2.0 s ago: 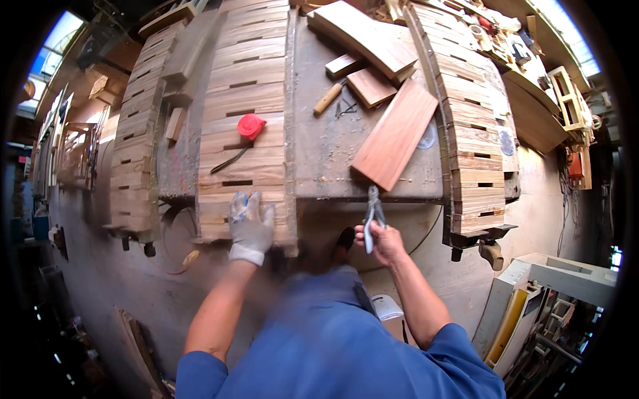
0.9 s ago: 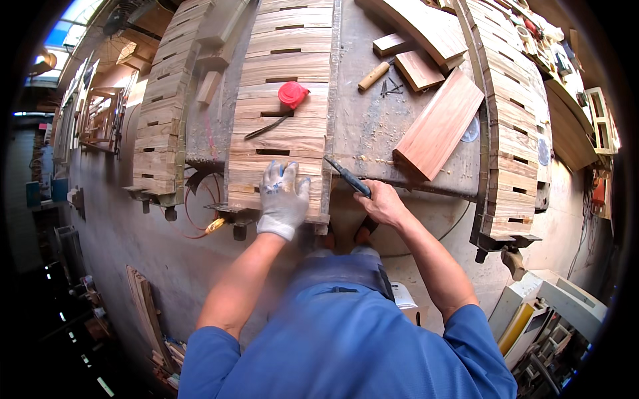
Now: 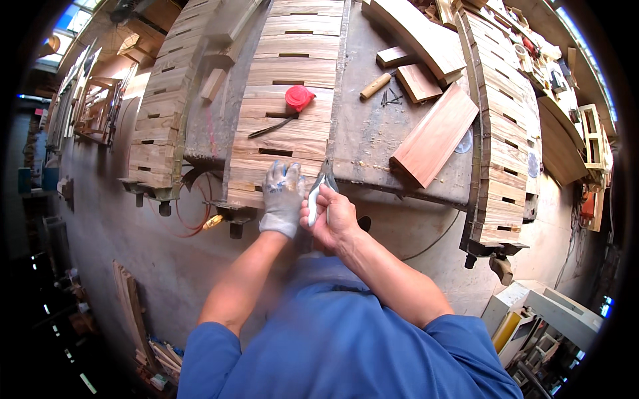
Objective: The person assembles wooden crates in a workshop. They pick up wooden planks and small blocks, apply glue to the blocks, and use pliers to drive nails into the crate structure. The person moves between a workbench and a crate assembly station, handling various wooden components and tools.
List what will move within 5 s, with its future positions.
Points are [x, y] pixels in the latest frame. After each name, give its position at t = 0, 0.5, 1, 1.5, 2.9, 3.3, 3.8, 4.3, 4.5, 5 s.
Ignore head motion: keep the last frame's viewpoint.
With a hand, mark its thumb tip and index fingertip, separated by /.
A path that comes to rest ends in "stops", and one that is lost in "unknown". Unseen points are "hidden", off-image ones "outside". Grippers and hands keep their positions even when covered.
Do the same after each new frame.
pliers with blue-gray handles: [323, 186] [323, 182] [311, 147] [357, 172] [337, 191] [352, 177] [355, 165] [356, 163] [355, 164] [340, 188]
right hand: [324, 185]/[307, 196] [323, 182]/[305, 191] [308, 175]/[303, 174] [371, 188]/[374, 184] [339, 199]/[332, 212] [359, 196]/[364, 197] [370, 179]/[376, 177] [372, 174]/[376, 170] [370, 176]/[377, 171] [340, 194]/[336, 208]

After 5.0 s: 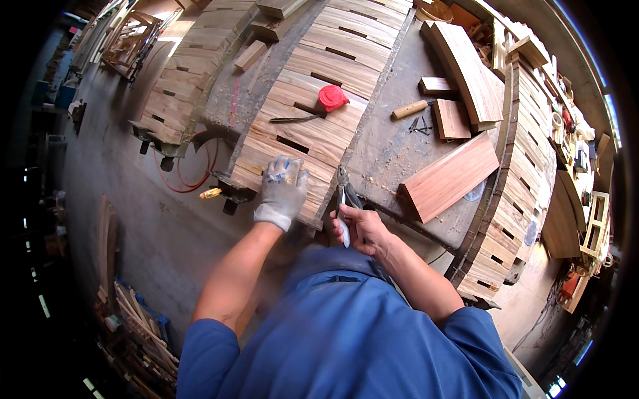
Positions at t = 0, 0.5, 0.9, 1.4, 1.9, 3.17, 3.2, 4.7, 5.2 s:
pliers with blue-gray handles: [344, 199] [345, 201] [390, 176] [371, 162] [373, 156] [379, 159] [380, 161] [365, 130] [383, 140]
right hand: [342, 204]/[334, 216] [345, 202]/[330, 212] [383, 183]/[370, 187] [369, 184]/[375, 189] [378, 176]/[384, 177] [370, 163]/[360, 169] [372, 163]/[364, 170] [362, 129]/[349, 134] [377, 151]/[374, 157]

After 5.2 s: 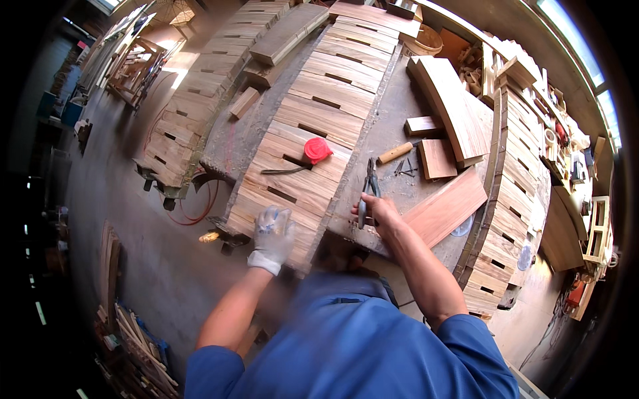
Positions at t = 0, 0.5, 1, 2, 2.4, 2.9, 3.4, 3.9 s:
pliers with blue-gray handles: [369, 185] [383, 188] [386, 160] [382, 146] [370, 151] [368, 148] [393, 148] [387, 130]
left hand: [292, 225]/[289, 213] [290, 185]/[280, 172] [293, 123]/[272, 110] [296, 117]/[274, 106] stops
right hand: [363, 195]/[361, 201] [381, 197]/[375, 203] [385, 177]/[392, 186] [386, 160]/[393, 166] [370, 152]/[360, 161] [366, 150]/[352, 153] [390, 156]/[383, 163] [386, 142]/[387, 154]

